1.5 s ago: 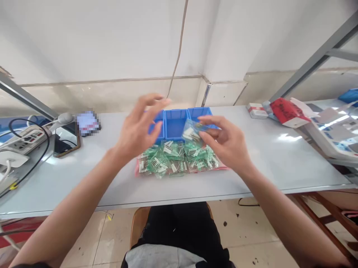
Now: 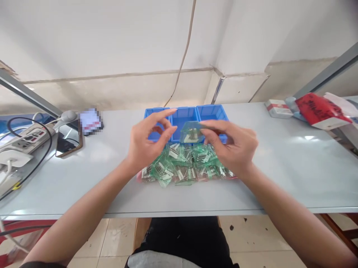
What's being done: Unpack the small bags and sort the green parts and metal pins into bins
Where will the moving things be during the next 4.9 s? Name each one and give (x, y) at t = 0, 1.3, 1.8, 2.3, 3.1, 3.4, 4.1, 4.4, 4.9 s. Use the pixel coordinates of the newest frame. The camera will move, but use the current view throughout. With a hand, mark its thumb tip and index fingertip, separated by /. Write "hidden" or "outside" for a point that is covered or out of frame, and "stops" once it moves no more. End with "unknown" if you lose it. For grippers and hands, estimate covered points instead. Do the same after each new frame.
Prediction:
small green bag of parts: (192, 133) (209, 128) hidden hidden (210, 133) stops
small green bag of parts: hidden hidden hidden hidden hidden (180, 151) (180, 138) (178, 148) (205, 122)
right hand: (204, 132)/(200, 126) (212, 120)/(209, 118) (202, 127)/(213, 143) (201, 138)/(195, 135) (169, 178)/(163, 179) (189, 142)/(187, 130) (194, 140)/(194, 132) (190, 145)/(189, 130) (218, 118)/(212, 114)

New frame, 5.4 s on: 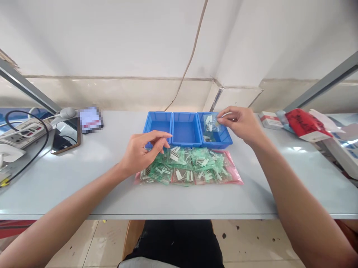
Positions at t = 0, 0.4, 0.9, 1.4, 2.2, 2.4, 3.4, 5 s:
small green bag of parts: (211, 123) (208, 137) (208, 137) (208, 137) hidden hidden hidden hidden
small green bag of parts: (177, 156) (177, 156) (177, 156) (177, 156) (187, 154) (187, 154) (177, 152) (206, 135)
left hand: (164, 142)/(171, 139) (164, 142)/(171, 139) (170, 148)/(178, 140) (170, 148)/(177, 142) (173, 152)/(181, 143) (176, 157)/(182, 157) (173, 150)/(177, 152) (171, 149)/(178, 143)
right hand: (216, 121)/(216, 120) (207, 129)/(212, 136) (197, 139)/(196, 128) (184, 166)/(175, 158) (194, 142)/(192, 143) (195, 142)/(191, 142) (192, 159)/(184, 150) unknown

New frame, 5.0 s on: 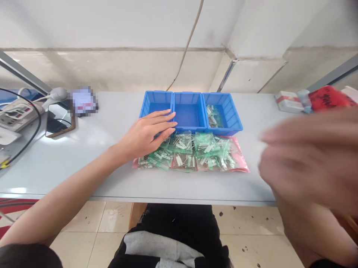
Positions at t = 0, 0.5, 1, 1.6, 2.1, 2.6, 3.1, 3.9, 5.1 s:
small green bag of parts: hidden hidden hidden (166, 127) (184, 134) (179, 117) (225, 95) (213, 115) hidden
left hand: (173, 132)/(180, 126) (173, 147)/(172, 140) (170, 147)/(173, 143) (165, 118)/(166, 114) (172, 136)/(178, 117) (168, 126)/(170, 125) (165, 119)/(166, 108) (164, 119)/(165, 117) (172, 136)/(180, 131)

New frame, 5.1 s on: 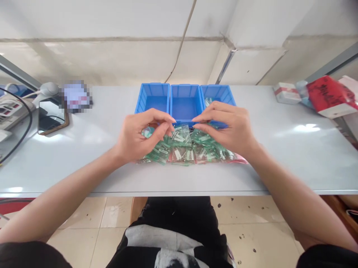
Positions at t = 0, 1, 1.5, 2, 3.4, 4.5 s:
small green bag of parts: (181, 136) (188, 125) (183, 127) (218, 105) stops
small green bag of parts: hidden hidden hidden (177, 135) hidden (189, 117)
left hand: (170, 128)/(177, 123) (167, 123)/(174, 127) (167, 123)/(178, 119) (160, 122)/(173, 110) (162, 121)/(174, 118) (164, 122)/(171, 98)
right hand: (197, 124)/(192, 125) (200, 127)/(191, 120) (187, 138)/(184, 126) (229, 95)/(225, 88) (191, 138)/(175, 135) (204, 121)/(198, 113)

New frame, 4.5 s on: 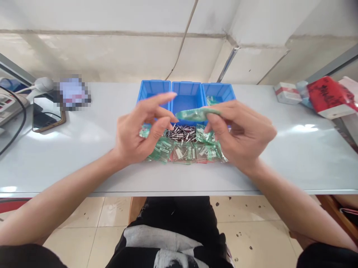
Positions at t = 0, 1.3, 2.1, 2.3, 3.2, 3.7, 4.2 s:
small green bag of parts: (195, 115) (214, 99) (217, 106) (217, 106) (217, 106) (217, 106) hidden
small green bag of parts: (182, 153) (182, 153) (182, 153) (182, 153) (182, 153) (189, 141) (199, 124)
left hand: (167, 120)/(176, 94) (167, 112)/(169, 94) (165, 113)/(171, 111) (164, 112)/(171, 110) (171, 119)/(178, 115) (167, 118)/(177, 107) (172, 126)/(188, 119)
right hand: (209, 119)/(203, 111) (225, 94)/(220, 86) (215, 108)/(215, 100) (208, 117)/(202, 104) (186, 167)/(178, 148) (183, 156)/(176, 155) (208, 116)/(203, 102)

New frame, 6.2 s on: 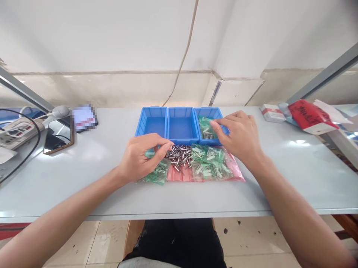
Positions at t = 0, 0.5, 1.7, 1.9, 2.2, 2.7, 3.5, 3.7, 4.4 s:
small green bag of parts: hidden hidden (191, 147) (180, 150) (173, 145) (180, 141) (180, 146) (177, 147) (171, 150)
left hand: (169, 147)/(172, 150) (169, 149)/(173, 151) (168, 150)/(181, 146) (168, 152)/(183, 149) (168, 144)/(168, 136) (167, 142)/(173, 133) (170, 147)/(168, 151) (168, 144)/(165, 149) (164, 139)/(162, 150)
right hand: (211, 125)/(212, 126) (205, 129)/(207, 132) (202, 143)/(191, 144) (195, 147)/(184, 141) (194, 150)/(181, 142) (191, 148)/(188, 148) (192, 151)/(189, 129) (192, 155)/(185, 140) (189, 156)/(180, 151)

